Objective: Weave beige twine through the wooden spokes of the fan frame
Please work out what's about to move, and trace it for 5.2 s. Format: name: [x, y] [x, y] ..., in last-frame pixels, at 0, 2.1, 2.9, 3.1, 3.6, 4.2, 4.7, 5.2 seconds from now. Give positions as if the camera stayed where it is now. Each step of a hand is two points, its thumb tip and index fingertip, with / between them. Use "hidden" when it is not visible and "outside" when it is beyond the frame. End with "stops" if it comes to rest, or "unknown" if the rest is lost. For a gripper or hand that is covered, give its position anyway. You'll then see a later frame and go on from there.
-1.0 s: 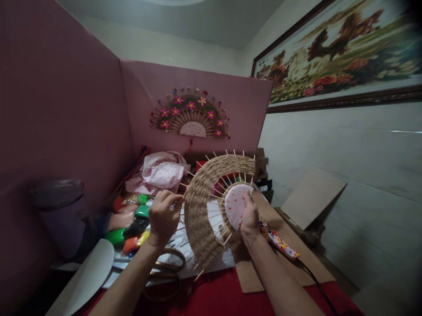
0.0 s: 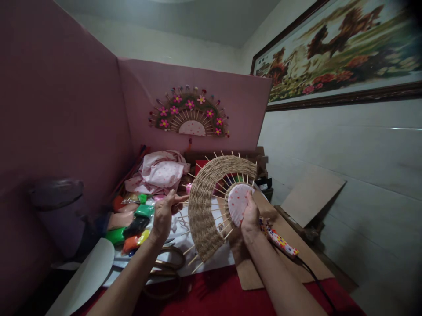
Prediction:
woven twine fan with wooden spokes: [215, 191] [234, 180] [241, 179] [240, 179] [245, 180] stops
left hand: [174, 192]/[185, 197] [192, 202]/[197, 213] [199, 212]/[200, 223] [192, 203]/[202, 215] [201, 208]/[198, 227] [199, 213]/[201, 212] [206, 218]/[210, 218] [206, 219]/[208, 222]
right hand: [248, 192]/[240, 190] [263, 194]/[253, 192] [268, 196]/[259, 193] [267, 197]/[258, 193] [273, 196]/[264, 193] stops

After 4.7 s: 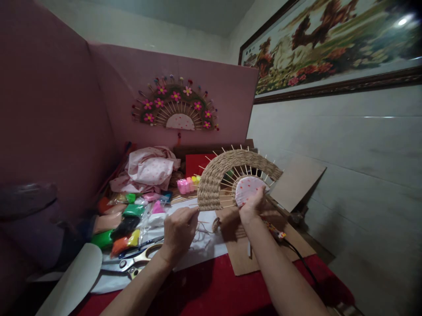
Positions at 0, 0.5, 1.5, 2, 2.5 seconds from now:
left hand: [197, 213]/[201, 212] [197, 214]/[200, 217] [193, 207]/[191, 211] [186, 205]/[186, 205] [186, 204]/[186, 205]

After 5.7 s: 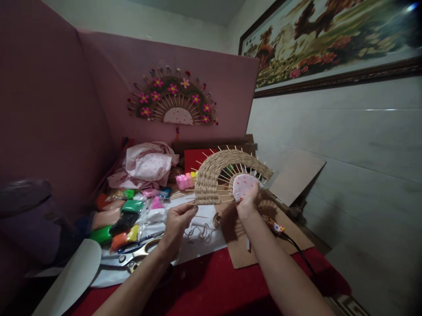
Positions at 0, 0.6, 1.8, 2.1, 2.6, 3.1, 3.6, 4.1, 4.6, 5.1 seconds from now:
woven twine fan with wooden spokes: [230, 171] hidden [213, 179] [211, 180] [208, 186] [204, 191] [202, 198] [202, 203] [202, 206] [203, 209]
left hand: [197, 207]/[199, 207] [188, 200]/[189, 199] [186, 199]/[185, 200] [183, 198]/[182, 199] [176, 197]/[175, 197] [176, 196]/[176, 197] [176, 196]/[176, 195] [171, 194]/[168, 195] [169, 196]/[165, 198] [173, 197]/[170, 201]

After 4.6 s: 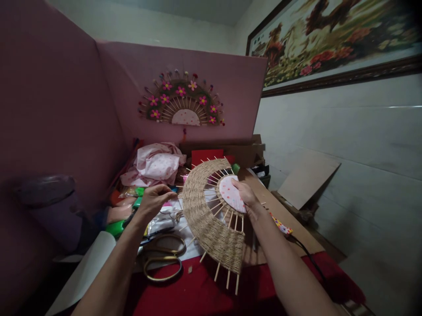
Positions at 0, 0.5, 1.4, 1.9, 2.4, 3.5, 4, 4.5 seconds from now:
woven twine fan with wooden spokes: [208, 205] [209, 208] [212, 212] [210, 216] hidden [214, 217] stops
left hand: [177, 194]/[174, 196] [181, 194]/[178, 199] [178, 194]/[177, 196] [176, 192]/[171, 195] [172, 190]/[170, 193] [165, 187]/[162, 190] stops
right hand: [230, 177]/[225, 181] [228, 181]/[223, 181] [227, 185]/[220, 185] [225, 184]/[221, 186] unknown

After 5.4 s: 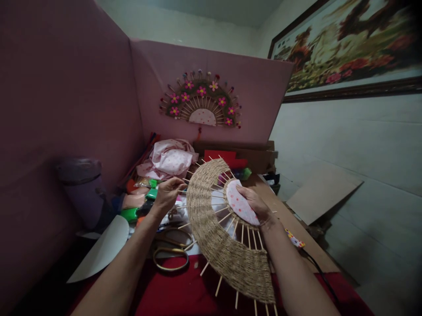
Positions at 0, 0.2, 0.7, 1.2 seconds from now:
woven twine fan with wooden spokes: [219, 223] [221, 225] [222, 234] [222, 237]
right hand: [235, 187]/[232, 189] [235, 187]/[232, 191] [231, 193]/[228, 197] [232, 193]/[226, 197]

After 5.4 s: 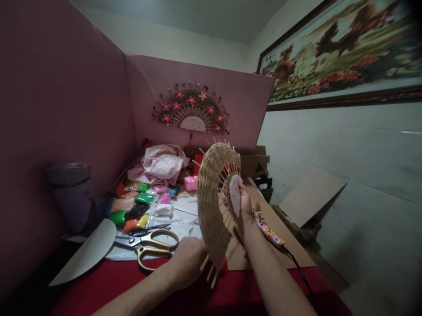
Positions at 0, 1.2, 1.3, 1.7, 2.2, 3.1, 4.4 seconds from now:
woven twine fan with wooden spokes: [218, 198] [206, 169] [204, 167] [182, 177] [179, 180] [174, 174] [162, 172]
left hand: [217, 252]/[214, 260] [192, 183]/[196, 179] [186, 180]/[190, 174] [159, 182]/[167, 178] [155, 186]/[163, 181] [155, 183]/[159, 179] [155, 183]/[153, 179]
right hand: [243, 183]/[234, 178] [204, 201]/[205, 194] [202, 203]/[202, 198] [205, 201]/[202, 201] unknown

